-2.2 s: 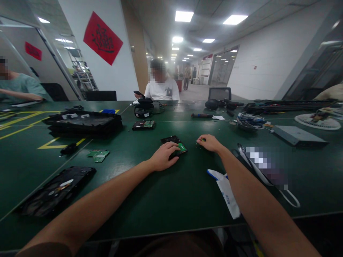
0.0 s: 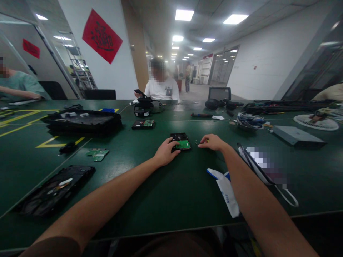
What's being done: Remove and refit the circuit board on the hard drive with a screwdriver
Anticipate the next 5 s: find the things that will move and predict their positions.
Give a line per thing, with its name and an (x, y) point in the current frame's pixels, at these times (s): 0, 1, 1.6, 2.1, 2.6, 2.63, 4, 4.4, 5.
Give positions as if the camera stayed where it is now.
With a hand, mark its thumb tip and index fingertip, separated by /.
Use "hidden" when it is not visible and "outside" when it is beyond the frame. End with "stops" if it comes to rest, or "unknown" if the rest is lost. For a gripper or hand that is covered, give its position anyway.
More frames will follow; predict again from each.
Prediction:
yellow and black screwdriver: hidden (202, 140) (201, 139) (195, 142) (195, 141) (195, 141) hidden (207, 136) hidden
left hand: (179, 151)/(179, 143) (180, 151)/(181, 144) (181, 150)/(177, 139) (176, 146)/(178, 143) (188, 148)/(179, 141) (186, 148)/(178, 141) (171, 153)/(172, 143) (172, 153)/(172, 143) (175, 155)/(176, 143)
right hand: (200, 145)/(202, 143) (199, 143)/(198, 143) (197, 141)/(197, 141) (192, 144)/(190, 144) (193, 143)/(193, 142) (193, 143)/(193, 142) (197, 139)/(196, 139) (204, 137)/(204, 136) (203, 140)/(203, 140)

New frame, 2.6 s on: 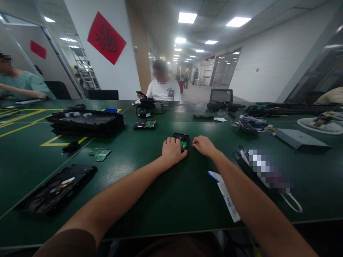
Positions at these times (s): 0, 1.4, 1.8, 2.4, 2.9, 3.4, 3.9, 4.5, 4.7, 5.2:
black hard drive with green circuit board: (182, 141) (178, 146) (178, 146) (183, 148) stops
yellow and black screwdriver: (196, 143) hidden (208, 138) hidden hidden hidden hidden (209, 140) stops
left hand: (187, 150)/(179, 143) (172, 154)/(173, 145) (173, 155)/(173, 144) (176, 157)/(177, 145) stops
right hand: (194, 145)/(194, 144) (198, 141)/(197, 141) (205, 139)/(205, 138) (204, 142)/(204, 142) stops

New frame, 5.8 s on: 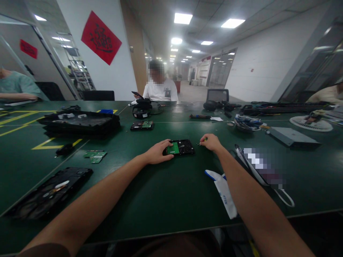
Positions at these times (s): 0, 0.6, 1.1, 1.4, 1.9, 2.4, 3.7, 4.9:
black hard drive with green circuit board: (180, 148) (182, 152) (182, 152) (182, 152) (184, 155) stops
yellow and black screwdriver: (206, 138) (198, 138) (195, 139) (194, 139) (190, 143) stops
left hand: (173, 157)/(174, 145) (175, 161)/(177, 147) (177, 159)/(180, 150) (177, 161)/(179, 151) stops
right hand: (202, 144)/(202, 142) (192, 140)/(192, 140) (191, 141)/(190, 141) (190, 140)/(189, 140) (184, 145)/(185, 146) stops

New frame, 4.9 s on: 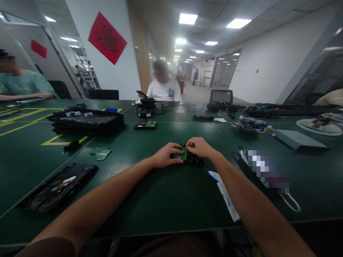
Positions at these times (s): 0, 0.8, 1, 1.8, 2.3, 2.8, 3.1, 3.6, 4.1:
yellow and black screwdriver: (192, 145) (193, 145) (193, 146) (192, 145) (192, 145) (192, 144) (196, 141) (191, 145) (206, 129)
left hand: (182, 163)/(185, 153) (182, 163)/(185, 153) (182, 163)/(185, 153) (182, 163)/(185, 152) (178, 156)/(184, 152) (179, 156)/(185, 152) (179, 156)/(185, 151) stops
right hand: (188, 147)/(187, 148) (190, 148)/(187, 148) (190, 147)/(187, 148) (189, 147)/(187, 148) (187, 147)/(188, 148) (189, 146)/(189, 146) (190, 142)/(190, 143) (187, 145)/(187, 146) (205, 131)/(204, 124)

